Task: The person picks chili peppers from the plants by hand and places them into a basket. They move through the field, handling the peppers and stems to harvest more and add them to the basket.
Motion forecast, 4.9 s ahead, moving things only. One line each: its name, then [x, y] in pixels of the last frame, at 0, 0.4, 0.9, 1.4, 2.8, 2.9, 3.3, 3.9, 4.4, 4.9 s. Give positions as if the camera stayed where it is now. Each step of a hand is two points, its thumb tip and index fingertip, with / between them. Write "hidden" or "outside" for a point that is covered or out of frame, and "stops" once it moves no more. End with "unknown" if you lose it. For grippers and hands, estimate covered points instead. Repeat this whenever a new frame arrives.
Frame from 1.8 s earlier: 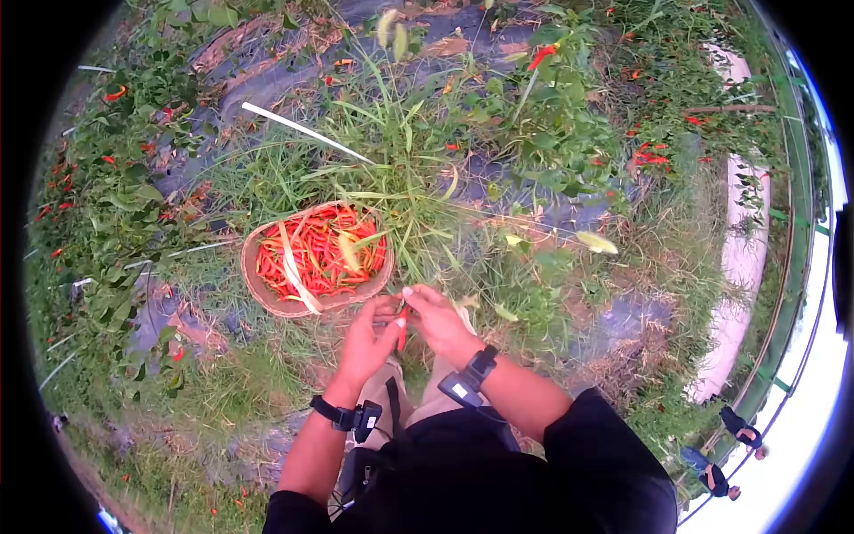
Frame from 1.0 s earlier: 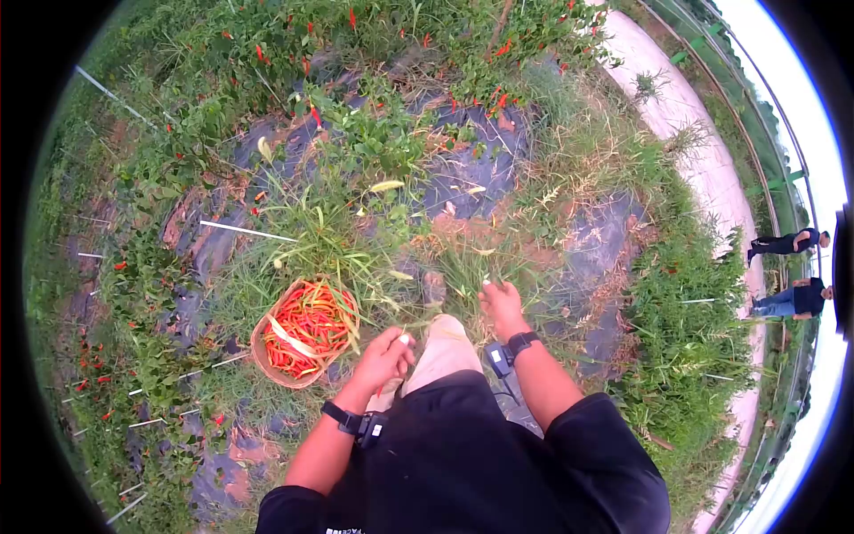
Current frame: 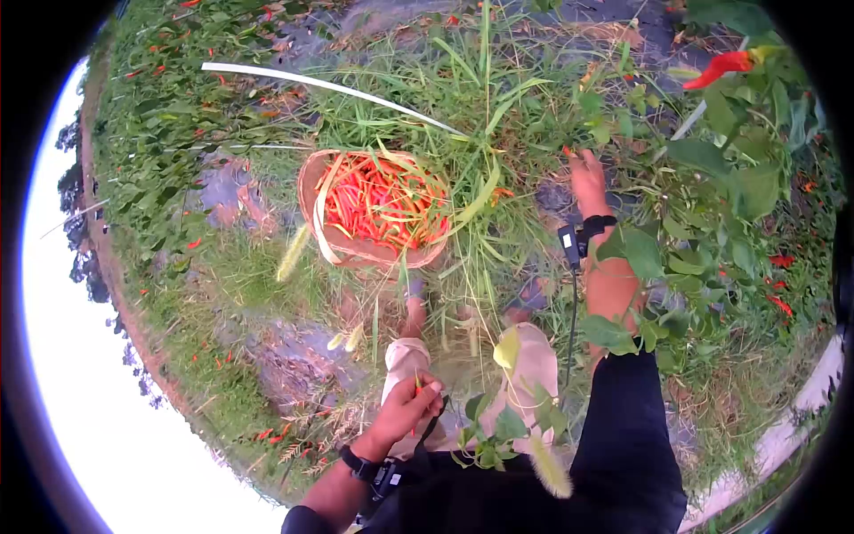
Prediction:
wicker basket of chili peppers: [375, 207] [375, 207] [375, 207] [375, 207] [362, 208] [363, 209] [369, 273] [596, 345] [704, 294] [711, 278]
few red chili peppers: [419, 391] [435, 389] [451, 375] [389, 438] hidden hidden hidden hidden hidden hidden
left hand: [434, 380]/[438, 386] [453, 385]/[455, 387] [476, 381]/[480, 375] [393, 456]/[405, 444] [340, 215]/[345, 214] [341, 221]/[343, 221] [354, 277]/[354, 283] [584, 353]/[586, 352] [697, 309]/[696, 303] [756, 340]/[747, 333]
right hand: [569, 152]/[574, 148] [587, 183]/[585, 193] [561, 310]/[557, 310] [448, 411]/[430, 404] [487, 509]/[500, 507] [469, 517]/[478, 513] [477, 506]/[481, 500] [583, 494]/[586, 486] [577, 499]/[576, 494] [624, 489]/[622, 481]

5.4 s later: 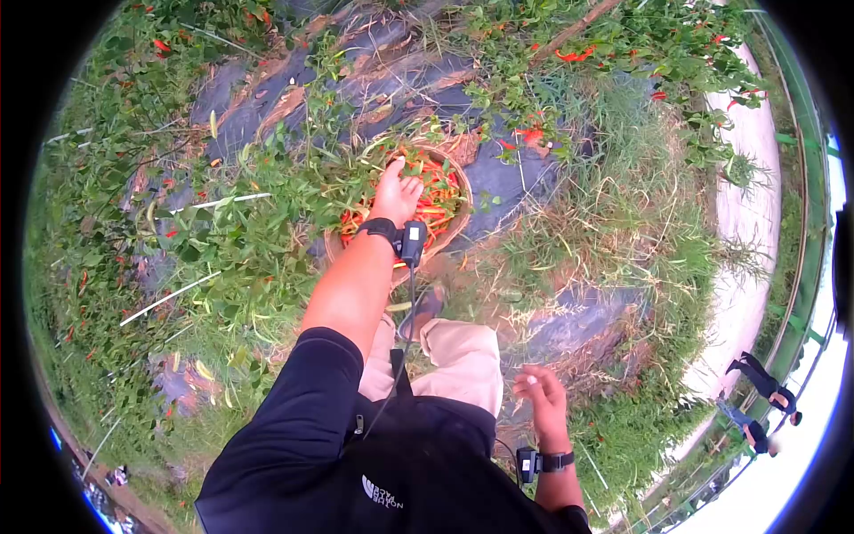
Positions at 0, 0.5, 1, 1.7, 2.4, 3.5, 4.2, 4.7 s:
single red chili pepper: hidden hidden hidden hidden hidden [404, 195] [398, 205] [412, 224]
left hand: [403, 156]/[400, 174] [386, 193]/[388, 192] [390, 202]/[396, 198] [402, 185]/[403, 187] [356, 215]/[374, 208] [359, 190]/[369, 187] [382, 193]/[378, 205] [373, 202]/[381, 199]
right hand: [529, 377]/[525, 367] [518, 208]/[509, 204] [442, 145]/[441, 132] [432, 202]/[418, 188] [388, 217]/[374, 210] [401, 198]/[391, 183] [404, 203]/[399, 196] [406, 232]/[403, 224]

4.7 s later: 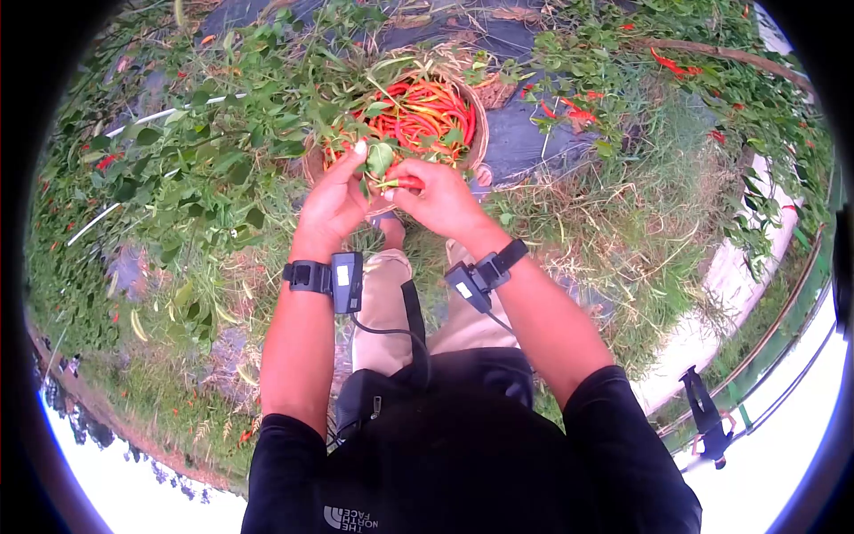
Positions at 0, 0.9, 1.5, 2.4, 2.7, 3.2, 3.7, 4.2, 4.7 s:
single red chili pepper: [406, 183] [412, 206] hidden hidden hidden hidden hidden hidden hidden
bunch of red chili peppers: hidden hidden hidden hidden hidden hidden [594, 144] [552, 201] [518, 205]
left hand: [364, 143]/[376, 139] [330, 175]/[341, 161] [415, 224]/[422, 214] [601, 142]/[602, 112] [599, 146]/[600, 117] [597, 128]/[595, 109] [602, 133]/[603, 140] [572, 207]/[569, 206] [537, 200]/[538, 198]
right hand: [395, 192]/[395, 178] [404, 207]/[404, 202] [492, 217]/[484, 209] [620, 125]/[615, 123] [639, 131]/[634, 130] [616, 128]/[611, 116] [622, 117]/[614, 111] [563, 147]/[561, 138] [558, 151]/[556, 154]

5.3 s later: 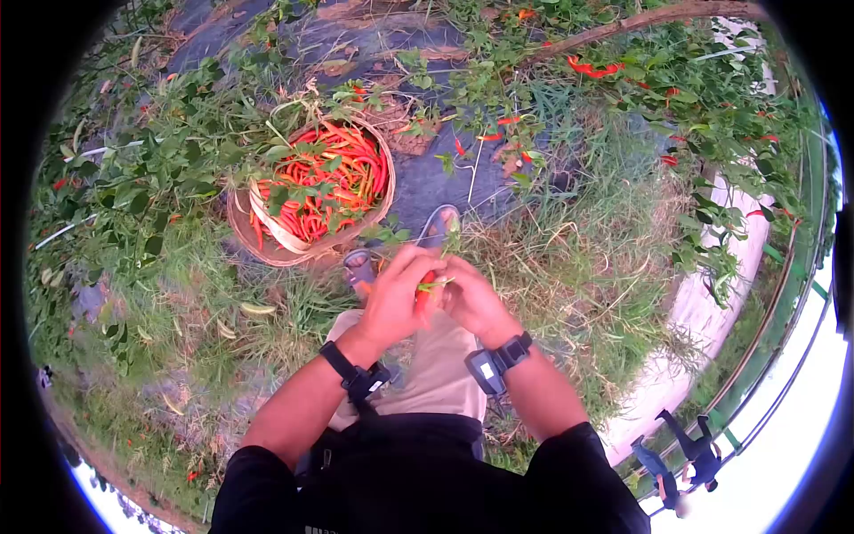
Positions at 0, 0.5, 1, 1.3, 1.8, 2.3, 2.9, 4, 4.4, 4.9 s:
bunch of red chili peppers: [424, 291] [431, 277] [455, 218] [428, 228] [457, 178] [440, 234] [456, 221] [453, 249] [478, 188] [504, 179]
left hand: [436, 283]/[440, 257] [456, 268]/[460, 259] [477, 210]/[483, 208] [441, 207]/[445, 206] [469, 176]/[461, 177] [460, 214]/[457, 223] [476, 202]/[472, 204] [463, 215]/[468, 222] [495, 186]/[491, 178] [512, 184]/[503, 177]
right hand: [443, 257]/[431, 254] [460, 253]/[462, 266] [494, 209]/[502, 189] [457, 153]/[456, 151] [489, 139]/[484, 148] [529, 183]/[529, 181] [553, 118]/[551, 115] [540, 165]/[542, 151] [535, 157]/[528, 165] [528, 164]/[528, 164]

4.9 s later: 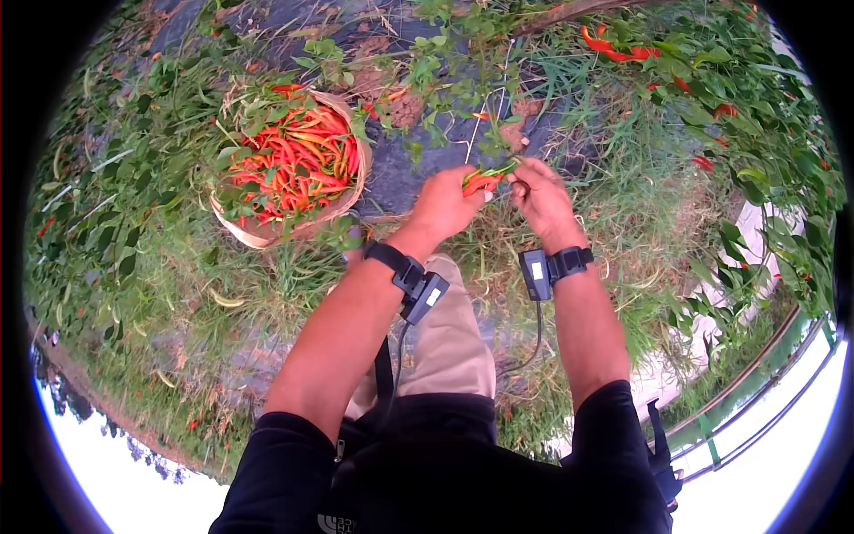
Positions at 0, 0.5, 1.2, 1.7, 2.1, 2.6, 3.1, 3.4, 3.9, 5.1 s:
bunch of red chili peppers: [476, 183] [448, 215] [442, 178] [426, 256] [307, 308] [228, 251] hidden hidden hidden hidden
bunch of long red chili peppers: hidden hidden hidden hidden hidden hidden [611, 50] [611, 50] [598, 84] [368, 453]
left hand: [485, 192]/[477, 179] [467, 217]/[466, 220] [452, 179]/[440, 167] [449, 255]/[448, 254] [304, 280]/[321, 274] [221, 244]/[221, 238] [283, 285]/[290, 267] [528, 163]/[540, 134] [640, 70]/[631, 61] outside/[468, 531]
right hand: [513, 164]/[514, 163] [543, 138]/[546, 133] [474, 142]/[473, 145] [488, 147]/[482, 149] [515, 219]/[513, 211] [455, 263]/[456, 256] [636, 204]/[634, 184] [659, 74]/[661, 57] [681, 88]/[682, 74] [761, 383]/[764, 368]

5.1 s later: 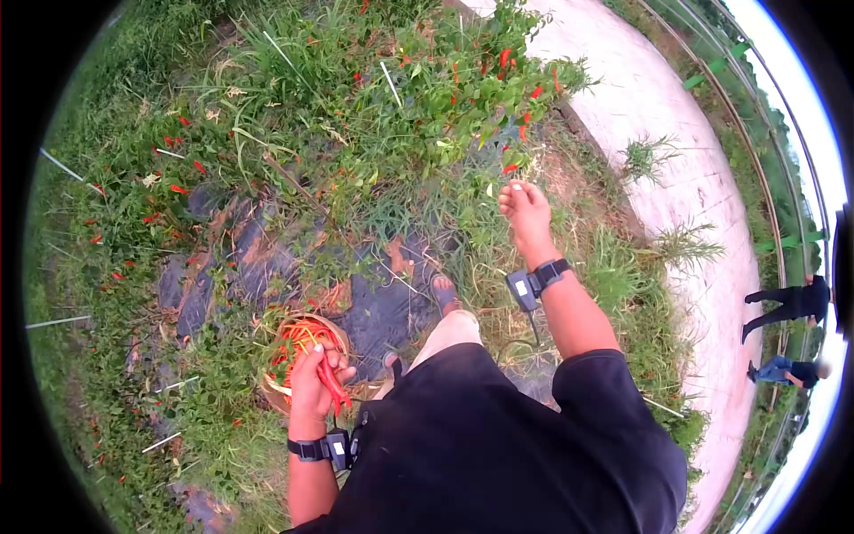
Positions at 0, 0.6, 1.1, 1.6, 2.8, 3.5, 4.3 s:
bunch of long red chili peppers: [330, 376] [395, 288] [449, 236] [502, 193] [505, 197] [467, 222] [492, 191]
left hand: [321, 342]/[331, 342] [402, 226]/[413, 227] [474, 176]/[481, 180] [544, 166]/[535, 165] [547, 154]/[541, 153] [502, 160]/[500, 172] [538, 145]/[532, 146]
right hand: [516, 183]/[511, 178] [523, 155]/[517, 158] [546, 163]/[552, 167] [537, 142]/[527, 145] [547, 142]/[529, 138] [532, 74]/[526, 77] [539, 160]/[540, 158]

